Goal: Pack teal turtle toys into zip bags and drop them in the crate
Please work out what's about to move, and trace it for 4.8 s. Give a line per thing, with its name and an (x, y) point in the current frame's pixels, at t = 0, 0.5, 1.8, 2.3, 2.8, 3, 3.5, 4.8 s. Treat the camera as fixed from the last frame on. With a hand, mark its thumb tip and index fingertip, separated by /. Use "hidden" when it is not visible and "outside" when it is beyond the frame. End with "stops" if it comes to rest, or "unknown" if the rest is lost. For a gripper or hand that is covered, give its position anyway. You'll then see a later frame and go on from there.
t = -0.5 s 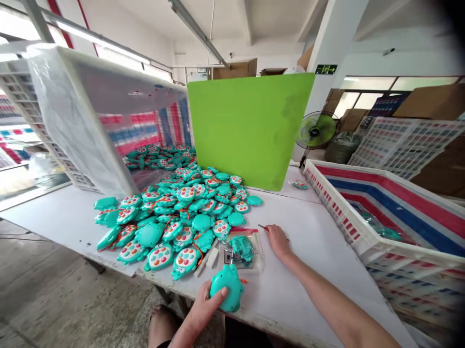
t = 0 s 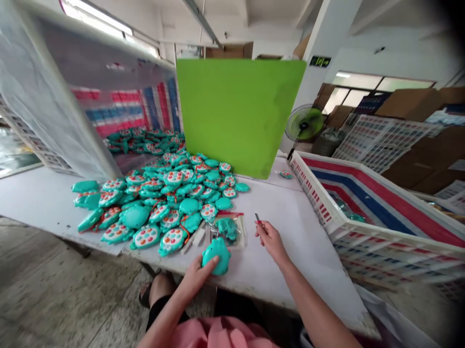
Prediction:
red utility knife: (260, 224) (254, 250) (255, 263) stops
teal turtle toy: (216, 257) (229, 264) stops
left hand: (220, 259)/(222, 258) (234, 270)/(226, 257) (236, 284)/(222, 256) stops
right hand: (258, 227)/(255, 226) (252, 255)/(247, 254) (238, 276)/(228, 276) stops

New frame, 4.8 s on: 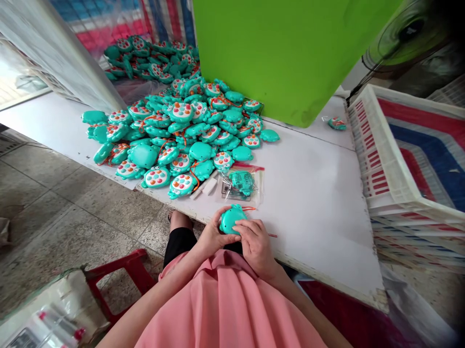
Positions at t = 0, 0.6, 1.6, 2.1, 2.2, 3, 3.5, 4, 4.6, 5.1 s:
red utility knife: (270, 235) (306, 224) (306, 224) (306, 224) (306, 224) (306, 224) (299, 223) (277, 215) (275, 236) (274, 228)
teal turtle toy: (232, 220) (228, 212) (236, 223) (262, 206) (285, 193) (314, 173) stops
teal turtle toy: (182, 185) (182, 185) (182, 185) (182, 185) (182, 183) (224, 207) (227, 223) (232, 229) (230, 227) (231, 221)
left hand: (240, 238)/(231, 209) (226, 220)/(224, 202) (235, 225)/(232, 205) (221, 211)/(218, 192) (198, 201)/(199, 184) (218, 209)/(216, 194) (224, 224)/(224, 209) (237, 242)/(229, 214) (235, 243)/(231, 210) (235, 237)/(230, 205)
right hand: (243, 232)/(232, 228) (243, 229)/(241, 208) (242, 226)/(239, 208) (276, 202)/(269, 199) (296, 196)/(288, 193) (225, 223)/(240, 191) (267, 201)/(262, 193) (274, 214)/(268, 205) (246, 228)/(238, 227) (243, 224)/(236, 223)

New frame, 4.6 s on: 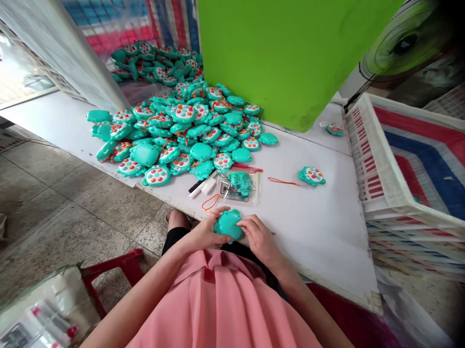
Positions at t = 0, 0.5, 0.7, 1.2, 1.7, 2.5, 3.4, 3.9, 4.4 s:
red utility knife: (270, 232) (270, 224) (268, 222) (264, 221) (262, 221) (260, 222) (264, 222) stops
right hand: (244, 226)/(235, 225) (241, 222)/(234, 221) (239, 219)/(232, 217) (238, 219)/(231, 219) (237, 219)/(231, 219) (238, 219)/(230, 219) (242, 223)/(234, 223) stops

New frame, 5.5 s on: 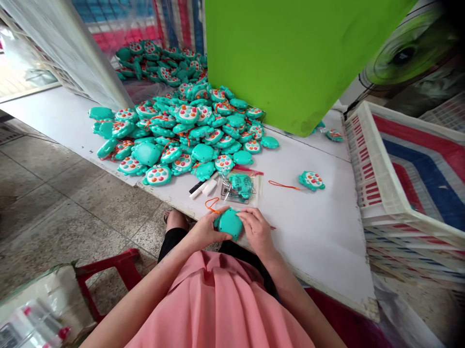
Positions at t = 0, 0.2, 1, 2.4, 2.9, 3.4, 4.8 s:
red utility knife: (270, 226) (262, 216) stops
teal turtle toy: (229, 224) (228, 224) (231, 226) (283, 176) stops
teal turtle toy: (243, 158) (243, 158) (243, 158) (243, 158) (240, 154) (241, 209) (353, 186)
left hand: (232, 239)/(228, 207) (232, 239)/(229, 208) (232, 228)/(229, 211) (234, 228)/(235, 221) (233, 225)/(232, 220) (232, 211)/(231, 196) (172, 187)/(164, 181)
right hand: (246, 218)/(237, 213) (235, 222)/(235, 205) (230, 236)/(230, 214) (253, 191)/(253, 180) (241, 159)/(240, 148) (245, 216)/(247, 198) (237, 219)/(228, 211)

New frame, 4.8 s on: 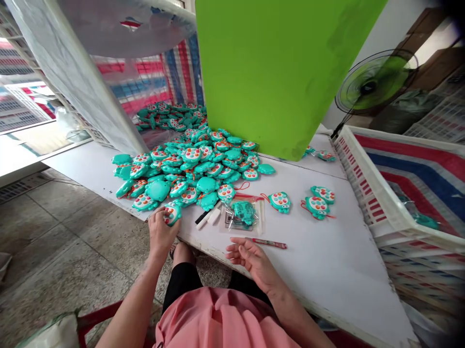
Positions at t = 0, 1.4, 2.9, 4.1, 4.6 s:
teal turtle toy: (171, 213) (308, 210) stops
teal turtle toy: (190, 195) (190, 195) (190, 195) (188, 195) (207, 212)
teal turtle toy: (178, 188) (178, 188) (233, 241) (294, 220) (294, 220)
left hand: (180, 219)/(172, 214) (184, 197)/(180, 186) (240, 253)/(230, 219) (189, 204)/(185, 191) (196, 217)/(204, 217)
right hand: (241, 246)/(233, 239) (268, 231)/(259, 223) (244, 236)/(240, 224) (266, 229)/(260, 223) (226, 247)/(230, 220)

